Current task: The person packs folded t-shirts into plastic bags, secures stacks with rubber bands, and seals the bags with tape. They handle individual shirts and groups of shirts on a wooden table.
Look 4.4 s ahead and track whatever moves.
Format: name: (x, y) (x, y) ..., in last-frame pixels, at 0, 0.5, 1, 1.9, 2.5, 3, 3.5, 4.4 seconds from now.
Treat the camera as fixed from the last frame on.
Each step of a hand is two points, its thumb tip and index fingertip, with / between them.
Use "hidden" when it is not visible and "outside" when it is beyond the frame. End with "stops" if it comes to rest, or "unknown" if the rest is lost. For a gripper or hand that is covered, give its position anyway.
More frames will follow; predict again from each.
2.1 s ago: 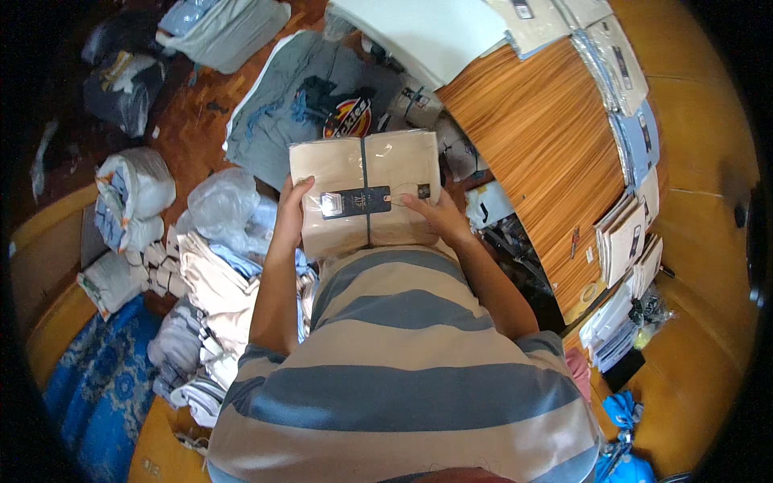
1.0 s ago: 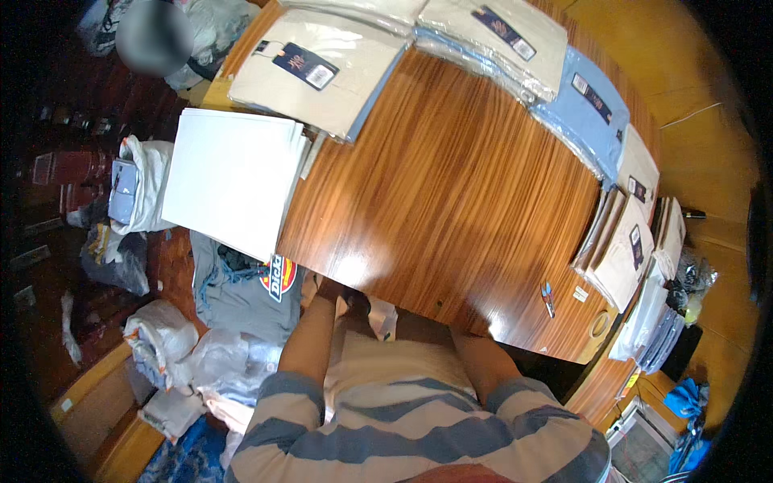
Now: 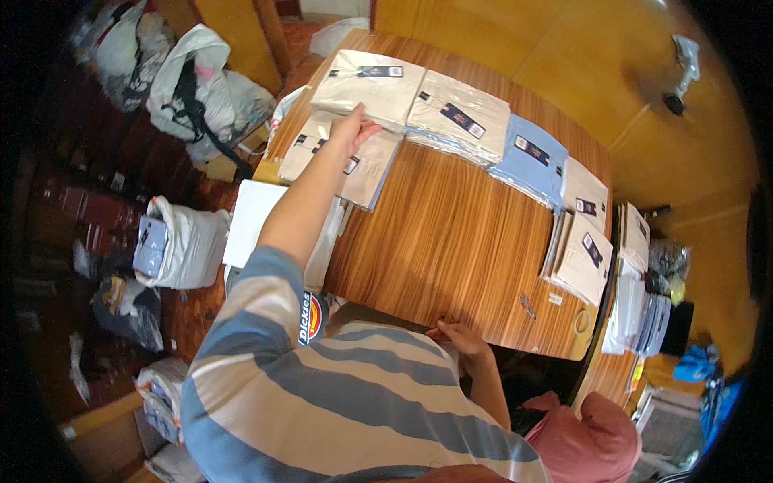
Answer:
bagged beige t-shirt with tag: (368, 85) (317, 83) (445, 277) (429, 262) stops
bagged beige buttoned t-shirt with tag: hidden (386, 93) (386, 93) (388, 81) (497, 259) (489, 283) (495, 285) (491, 273)
bagged beige t-shirt with tag: hidden hidden hidden hidden (390, 94) (390, 94) (365, 95) (366, 107)
left hand: (361, 105)/(369, 117) (356, 87)/(356, 94) (410, 274)/(406, 284) (358, 81)/(351, 76) (503, 232)/(502, 224) (415, 178)/(409, 157) (327, 97)/(311, 96) (316, 20)/(307, 4)
right hand: (439, 324)/(428, 334) (471, 347)/(483, 344) (518, 304)/(537, 292) (464, 289)/(476, 264) (532, 268)/(499, 251) (511, 289)/(520, 283) (517, 285)/(539, 281) (487, 284)/(508, 260)

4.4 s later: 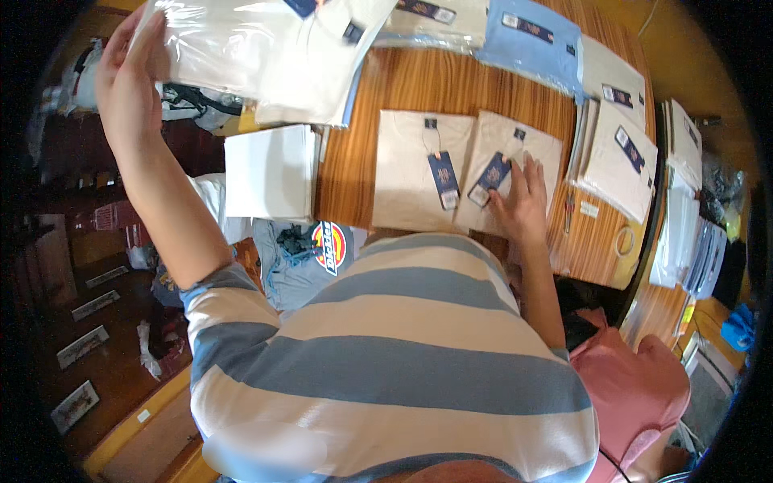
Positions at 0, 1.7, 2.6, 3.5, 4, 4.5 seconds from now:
bagged beige t-shirt with tag: (260, 42) hidden (394, 179) (411, 154) stops
right hand: (498, 191)/(520, 160) (579, 187)/(533, 136) (496, 207)/(514, 173) (502, 200)/(524, 169) stops

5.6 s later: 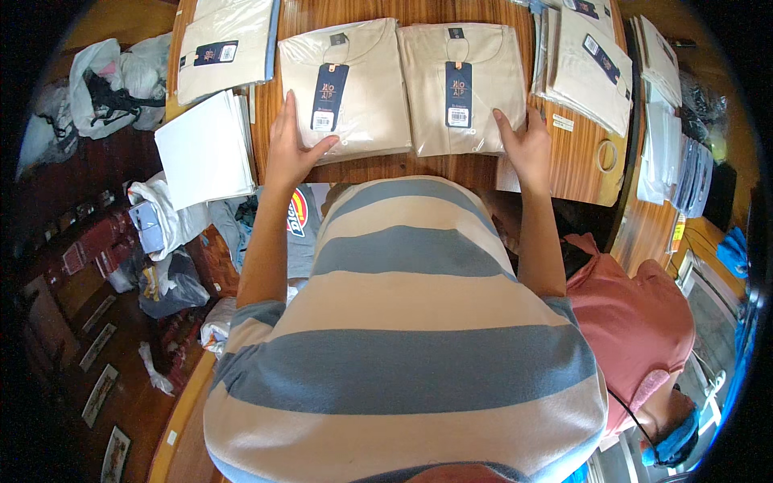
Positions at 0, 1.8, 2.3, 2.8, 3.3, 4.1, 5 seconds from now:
bagged beige t-shirt with tag: (464, 88) (476, 84) (476, 84) (476, 84) (476, 84) hidden (460, 20)
bagged beige t-shirt with tag: (327, 79) (327, 79) (327, 79) (299, 104) (304, 95) (325, 80) hidden
bagged beige t-shirt with tag: hidden hidden (375, 80) (386, 94) (387, 88) (366, 109) (350, 93)
right hand: (498, 115)/(517, 106) (496, 115)/(523, 96) (493, 112)/(520, 93) (497, 109)/(528, 90) (482, 98)/(522, 87) (394, 58)/(362, 39) (482, 2)/outside

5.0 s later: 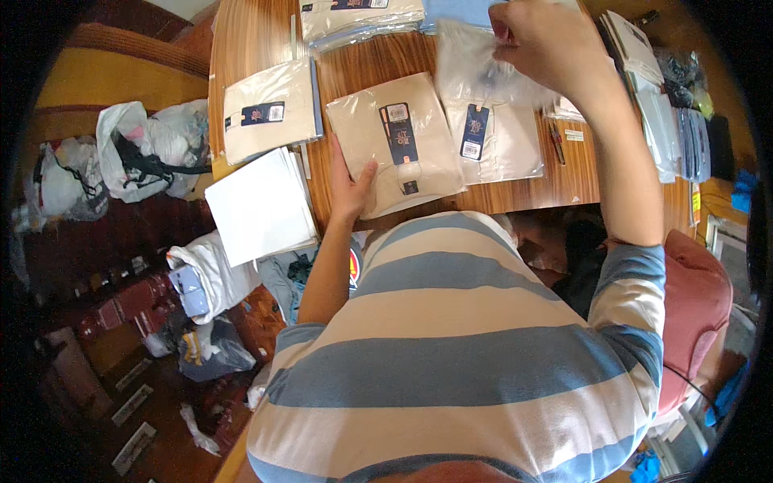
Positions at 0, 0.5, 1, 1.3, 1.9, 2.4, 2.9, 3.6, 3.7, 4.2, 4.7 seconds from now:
bagged beige buttoned t-shirt with tag: (498, 139) (498, 139) (498, 139) (499, 130) (525, 131) (549, 134) (646, 178) (641, 256) (636, 256) (633, 262) (644, 222)
bagged beige t-shirt with tag: (489, 66) (399, 132) (392, 141) (395, 142) (390, 143) (396, 135) stops
left hand: (375, 162)/(336, 133) (336, 150)/(346, 135) (369, 153)/(350, 130) (364, 155)/(346, 136) (355, 154)/(336, 138) (353, 142)/(308, 120) (495, 141)/(537, 142) (515, 155)/(551, 152) (492, 149)/(558, 149) (537, 166)/(544, 161) (546, 125)/(549, 122)
right hand: (501, 48)/(504, 26) (440, 177)/(444, 180) (535, 140)/(546, 143) (536, 132)/(538, 142) (531, 135)/(532, 145) (536, 132)/(537, 138) (635, 268)/(639, 211) (617, 263)/(627, 231) (619, 261)/(630, 230) (610, 254)/(599, 213) (553, 195)/(549, 192)

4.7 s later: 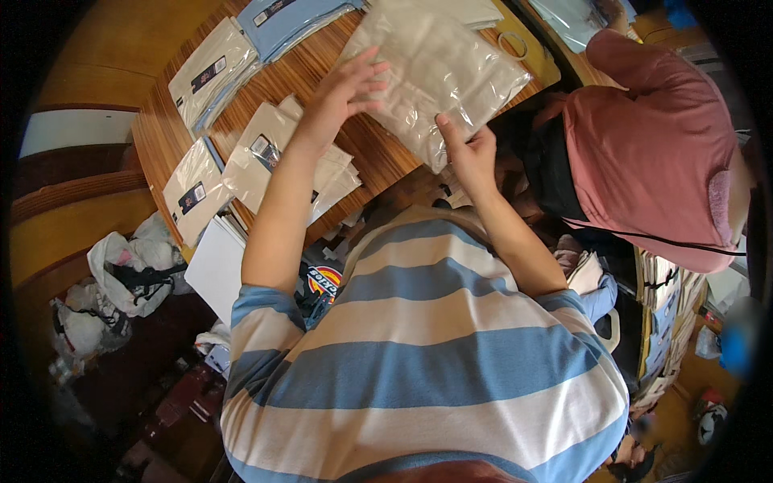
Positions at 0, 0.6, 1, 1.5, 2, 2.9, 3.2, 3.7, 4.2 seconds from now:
bagged beige buttoned t-shirt with tag: (432, 75) (398, 120) (393, 123) (393, 122) (402, 117) (388, 101) (406, 96) (405, 93) (405, 105)
left hand: (364, 72)/(383, 64) (413, 100)/(425, 80) (408, 100)/(419, 79) (403, 99)/(414, 76) (431, 162)/(427, 143) (415, 53)/(428, 30) (456, 101)/(471, 73) (457, 150)/(456, 135) (473, 156)/(474, 138)
right hand: (438, 123)/(438, 123) (437, 110)/(450, 103) (428, 98)/(434, 101) (501, 166)/(495, 155) (483, 138)/(480, 126) (577, 117)/(483, 86) (500, 138)/(475, 149) (493, 154)/(482, 149) (428, 135)/(405, 113)

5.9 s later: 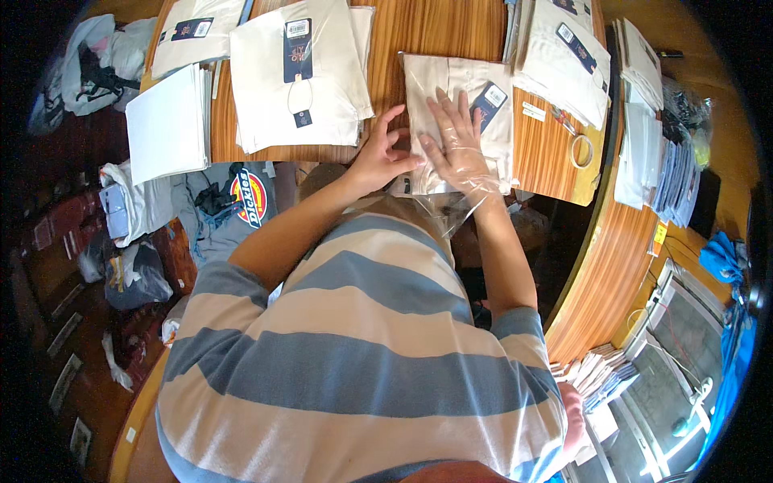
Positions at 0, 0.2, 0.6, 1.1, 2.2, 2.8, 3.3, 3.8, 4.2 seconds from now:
left hand: (420, 154)/(406, 114) (415, 136)/(417, 120) (419, 130)/(426, 141) (421, 132)/(426, 140) (420, 137)/(424, 147) (418, 137)/(423, 149) (418, 138)/(424, 150) (418, 136)/(422, 143) (423, 122)/(430, 136)
right hand: (424, 136)/(423, 110) (424, 131)/(421, 111) (430, 129)/(434, 126) (448, 140)/(448, 133) (436, 140)/(437, 135) (434, 137)/(436, 132) (431, 138)/(432, 136) (442, 148)/(444, 141) (477, 208)/(478, 207)

